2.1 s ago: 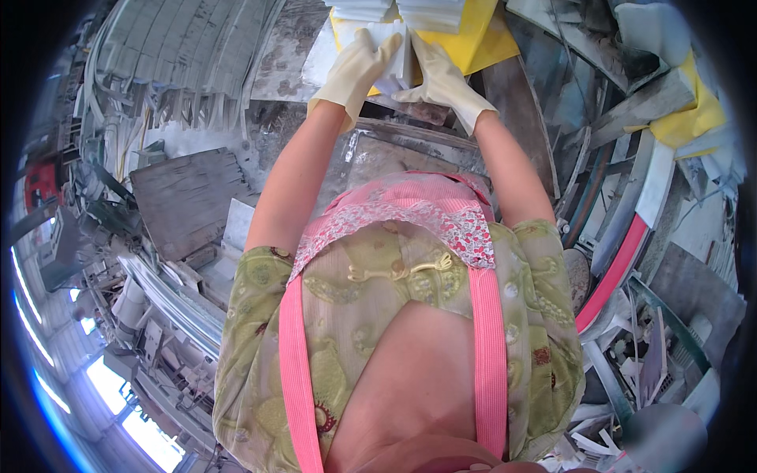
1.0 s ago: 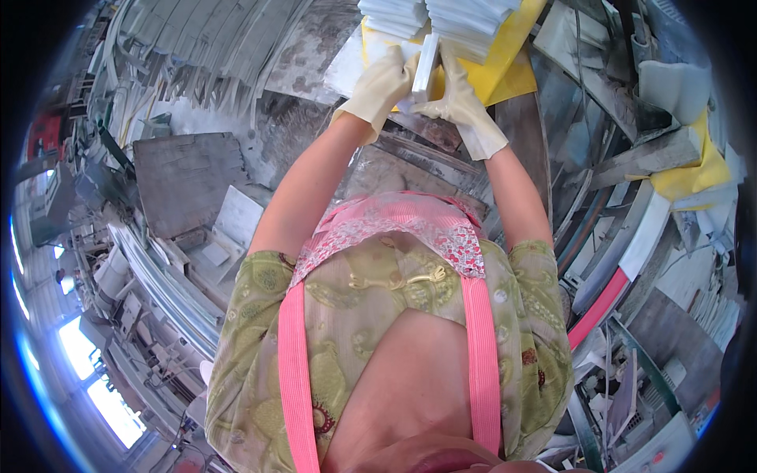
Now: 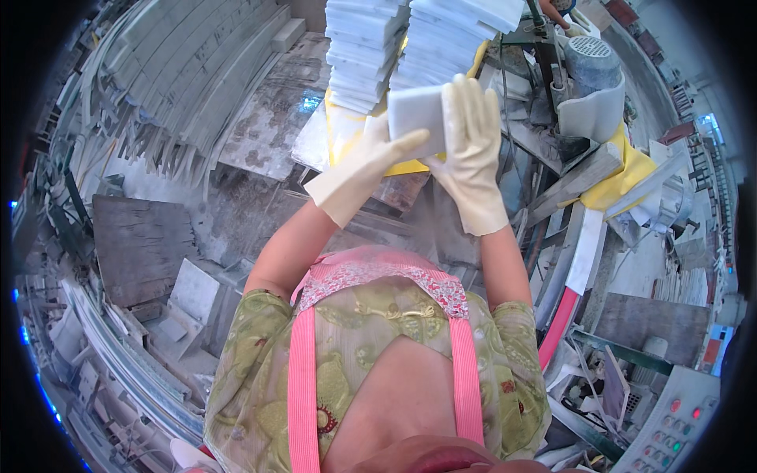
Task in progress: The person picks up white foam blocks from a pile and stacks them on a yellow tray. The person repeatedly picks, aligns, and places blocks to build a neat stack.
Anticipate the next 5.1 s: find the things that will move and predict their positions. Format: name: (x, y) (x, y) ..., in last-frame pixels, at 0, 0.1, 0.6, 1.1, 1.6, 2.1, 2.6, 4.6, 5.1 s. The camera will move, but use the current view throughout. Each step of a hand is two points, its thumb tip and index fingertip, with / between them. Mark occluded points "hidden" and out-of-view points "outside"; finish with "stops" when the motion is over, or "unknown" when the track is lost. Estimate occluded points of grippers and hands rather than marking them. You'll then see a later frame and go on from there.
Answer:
small bunch of white square tiles: (420, 121) (415, 108) (435, 102) (556, 10) outside outside outside hidden hidden
left hand: (426, 130)/(425, 105) (412, 113)/(416, 93) (427, 99)/(444, 90) (425, 15)/(444, 15) outside outside outside outside (535, 209)/(534, 203)
right hand: (426, 144)/(451, 83) (434, 147)/(476, 81) (477, 121)/(462, 117) (599, 53)/(577, 43) outside outside outside (552, 336)/(563, 336) (548, 316)/(568, 305)

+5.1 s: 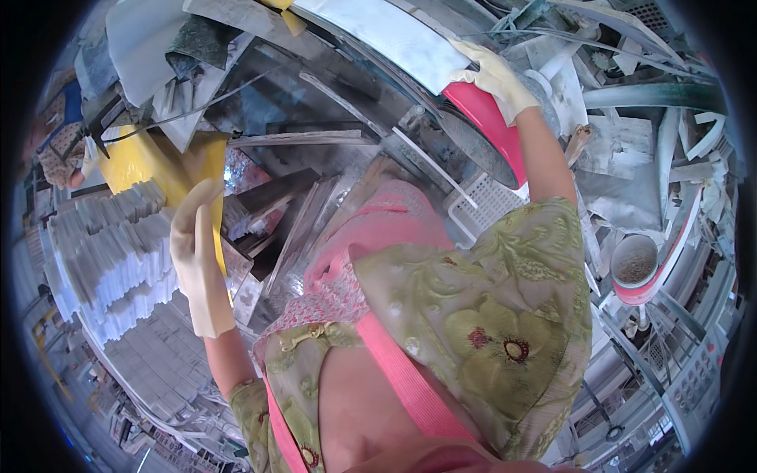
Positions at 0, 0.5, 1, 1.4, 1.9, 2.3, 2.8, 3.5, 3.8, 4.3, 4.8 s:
white square tile: (442, 66) (438, 65) (344, 91) (287, 123) (281, 121) (59, 235) (45, 291) hidden hidden hidden hidden
white square tile: hidden hidden hidden hidden hidden hidden hidden (439, 53) (423, 28) (288, 72) (282, 83)
left hand: (202, 206)/(207, 186) (319, 148)/(328, 134) (354, 97)/(360, 97) (277, 130)/(284, 116) (260, 128)/(286, 117) (55, 277)/(56, 261) (41, 315)/(40, 306) unknown
right hand: (450, 77)/(449, 38) (432, 91)/(422, 56) (365, 128)/(358, 99) (417, 61)/(415, 16) (434, 73)/(408, 45) (429, 74)/(413, 41) (448, 72)/(429, 41) (440, 69)/(422, 40) (431, 47)/(442, 42) (349, 61)/(348, 16) (310, 57)/(300, 41)

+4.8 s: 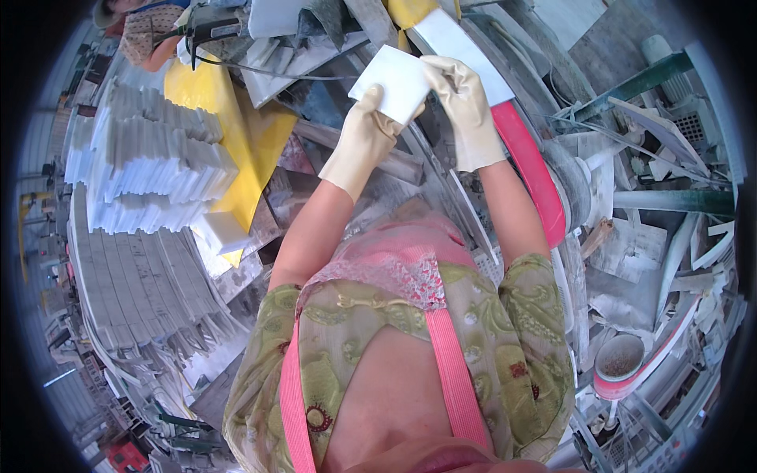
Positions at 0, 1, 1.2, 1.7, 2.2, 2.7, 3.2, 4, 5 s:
white square tile: (393, 84) (387, 106) (363, 110) (355, 122) (374, 127) (286, 177) (237, 220) hidden hidden
white square tile: hidden (496, 100) (496, 100) (496, 100) (496, 100) (296, 150) (222, 208) hidden hidden
left hand: (376, 83)/(389, 72) (370, 105)/(381, 95) (345, 106)/(355, 101) (338, 118)/(347, 111) (367, 127)/(375, 121) (275, 174)/(289, 181) (217, 194)/(227, 212) (217, 221)/(212, 230) (215, 221)/(206, 229)
right hand: (425, 74)/(421, 58) (439, 98)/(425, 99) (492, 117)/(498, 87) (511, 116)/(496, 92) (489, 123)/(491, 92) (327, 132)/(325, 133) (228, 212)/(224, 207) (392, 100)/(388, 90) (478, 104)/(477, 75)

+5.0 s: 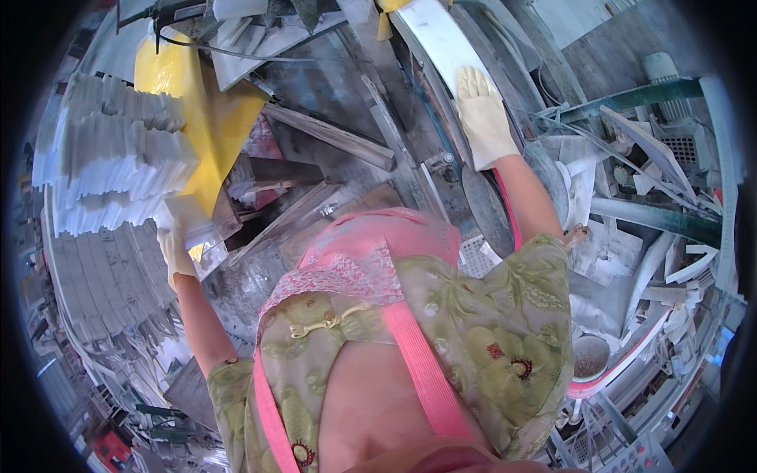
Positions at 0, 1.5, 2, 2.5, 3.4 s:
small bunch of white square tiles: (468, 78) (178, 212) (188, 207) (177, 211) (172, 228)
left hand: (177, 213)/(169, 220) (186, 201)/(178, 212) (206, 207)/(175, 219) (205, 212)/(180, 222) (196, 232)/(160, 245)
right hand: (458, 98)/(461, 68) (187, 206)/(187, 183) (210, 183)/(198, 180) (183, 192)/(183, 191) (179, 218)/(179, 202)

